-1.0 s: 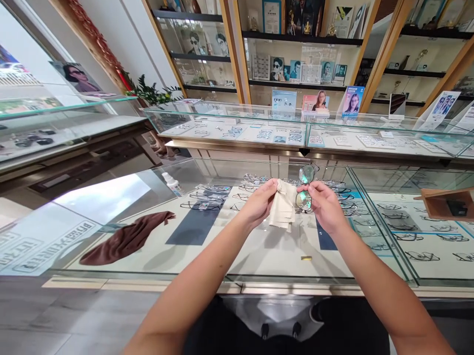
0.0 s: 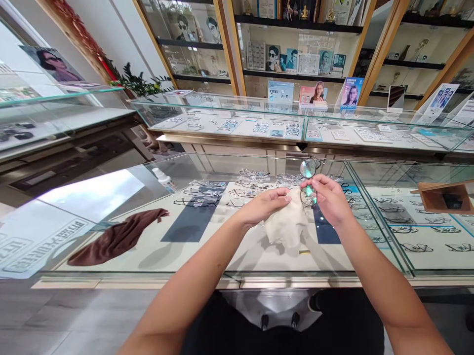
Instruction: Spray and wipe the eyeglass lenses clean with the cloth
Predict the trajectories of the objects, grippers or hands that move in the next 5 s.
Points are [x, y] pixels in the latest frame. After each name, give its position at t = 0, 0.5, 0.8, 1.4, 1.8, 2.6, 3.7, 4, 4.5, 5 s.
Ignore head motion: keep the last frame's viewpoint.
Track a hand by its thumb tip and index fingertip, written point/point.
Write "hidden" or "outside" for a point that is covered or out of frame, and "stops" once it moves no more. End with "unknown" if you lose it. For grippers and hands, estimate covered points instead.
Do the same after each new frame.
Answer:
black round-rimmed eyeglasses: [309, 182] [310, 181] [305, 184] [300, 183] [299, 185] [300, 184] [303, 192] [298, 198] [295, 201] [291, 206]
cream lens cloth: [286, 221] [295, 199] [296, 204] [295, 203] [291, 207] [297, 208] [287, 206] [281, 204] stops
left hand: [296, 200]/[290, 202] [298, 197]/[288, 201] [299, 197]/[296, 197] [307, 203]/[306, 196] [300, 194]/[298, 194] [298, 194]/[304, 195] [281, 178]/[287, 195] [278, 175]/[291, 190] unknown
right hand: [311, 180]/[310, 184] [310, 178]/[309, 182] [303, 184]/[302, 188] [301, 187]/[300, 191] [296, 192]/[296, 195] [300, 189]/[299, 191] [306, 187]/[305, 193] [299, 193]/[298, 199] [299, 197]/[297, 205] [292, 203]/[294, 213]

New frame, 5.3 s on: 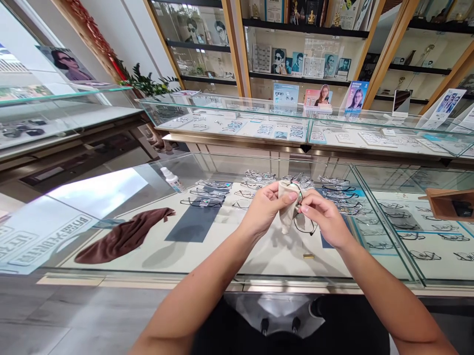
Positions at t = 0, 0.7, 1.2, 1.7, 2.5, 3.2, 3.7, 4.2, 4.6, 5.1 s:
black round-rimmed eyeglasses: [299, 209] [295, 212] [298, 207] [295, 206] [310, 193] [295, 206] [302, 199] [338, 183] [335, 187] [321, 211]
cream lens cloth: [287, 205] [287, 207] [289, 206] [291, 202] [285, 198] [274, 183] [298, 193] [305, 244] stops
left hand: [300, 193]/[295, 191] [297, 189]/[289, 204] [297, 193]/[294, 193] [306, 199]/[293, 199] [274, 173]/[287, 170] [260, 166]/[272, 154] [292, 182]/[304, 174] [314, 210]/[324, 220] [308, 212]/[304, 214] [301, 206]/[292, 182]
right hand: [299, 204]/[300, 215] [295, 210]/[295, 222] [300, 203]/[301, 213] [297, 208]/[294, 216] [310, 194]/[312, 202] [293, 214]/[293, 220] [290, 207]/[287, 215] [345, 176]/[342, 183] [337, 183]/[335, 191] [326, 197]/[327, 209]

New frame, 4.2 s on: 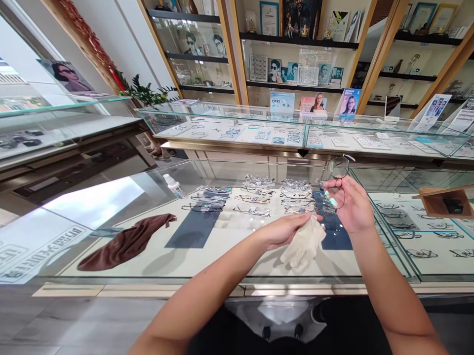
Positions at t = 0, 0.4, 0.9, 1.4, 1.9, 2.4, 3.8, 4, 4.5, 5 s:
black round-rimmed eyeglasses: [334, 184] [331, 188] [319, 212] [313, 209] [294, 197] [292, 118] [311, 120] stops
left hand: [313, 212]/[323, 221] [306, 213]/[303, 216] [300, 207]/[290, 185] [311, 220]/[302, 192] [300, 204]/[288, 184] [283, 139]/[242, 83] [303, 143]/[275, 98] [308, 143]/[281, 99] [298, 138]/[275, 97] [297, 134]/[273, 104]
right hand: [341, 178]/[338, 185] [333, 184]/[332, 192] [323, 198]/[325, 210] [313, 204]/[316, 214] [338, 176]/[337, 185] [356, 111]/[351, 146] [330, 138]/[336, 110] [329, 140]/[336, 111] [330, 136]/[345, 109] [325, 139]/[345, 104]

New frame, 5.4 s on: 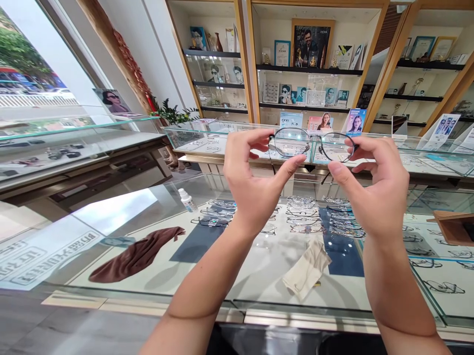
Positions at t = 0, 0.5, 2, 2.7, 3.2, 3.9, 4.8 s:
left hand: [304, 157]/[276, 132] [305, 165]/[271, 132] [292, 163]/[268, 133] [297, 157]/[263, 126] [295, 162]/[266, 126] [298, 161]/[270, 126] [296, 158]/[268, 120]
right hand: [330, 162]/[342, 140] [327, 162]/[335, 141] [322, 158]/[337, 130] [356, 153]/[347, 136] [361, 148]/[351, 143] [357, 148]/[349, 141] [355, 151]/[345, 139]

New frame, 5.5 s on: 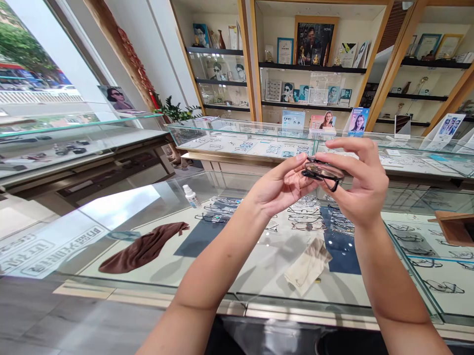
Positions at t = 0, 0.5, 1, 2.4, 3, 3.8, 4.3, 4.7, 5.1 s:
black round-rimmed eyeglasses: [321, 172] [293, 172] [251, 178] hidden hidden hidden hidden hidden hidden
left hand: [305, 154]/[309, 160] [274, 188]/[278, 197] [198, 247]/[196, 248] [199, 240]/[175, 255] [246, 321]/[241, 332] [250, 300]/[247, 305] [251, 300]/[247, 305] [249, 301]/[246, 306] [249, 303]/[247, 306]
right hand: [317, 174]/[312, 157] [294, 182]/[294, 178] [254, 182]/[256, 185] [233, 336]/[239, 327] [364, 281]/[362, 268] [361, 282]/[359, 266] stops

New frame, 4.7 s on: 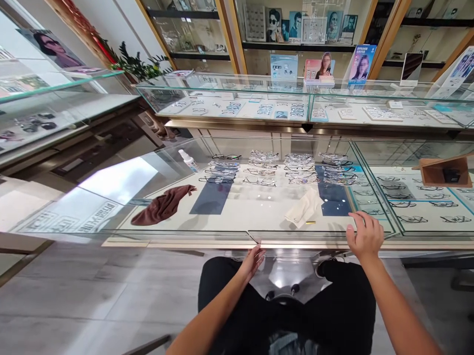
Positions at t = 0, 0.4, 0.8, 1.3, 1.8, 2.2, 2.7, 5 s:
brown cloth: [163, 205] [163, 205] [163, 205] [163, 205] [163, 205] [168, 208] [279, 261] [323, 194]
glass-fronted display case drawer: [260, 245] [261, 245] [258, 258] [254, 292] [246, 299] [250, 295] [243, 306] [249, 296]
left hand: [261, 244]/[259, 247] [261, 245]/[259, 247] [262, 256]/[259, 260] [269, 328]/[264, 317] [261, 277]/[269, 271] [265, 281]/[265, 283] [244, 286]/[238, 292] [204, 215]/[198, 225]
right hand: [350, 224]/[348, 213] [349, 223]/[348, 212] [347, 229]/[352, 211] [336, 243]/[335, 221] [181, 206]/[182, 187] [178, 203]/[181, 200] [283, 250]/[283, 253] [324, 195]/[329, 187]

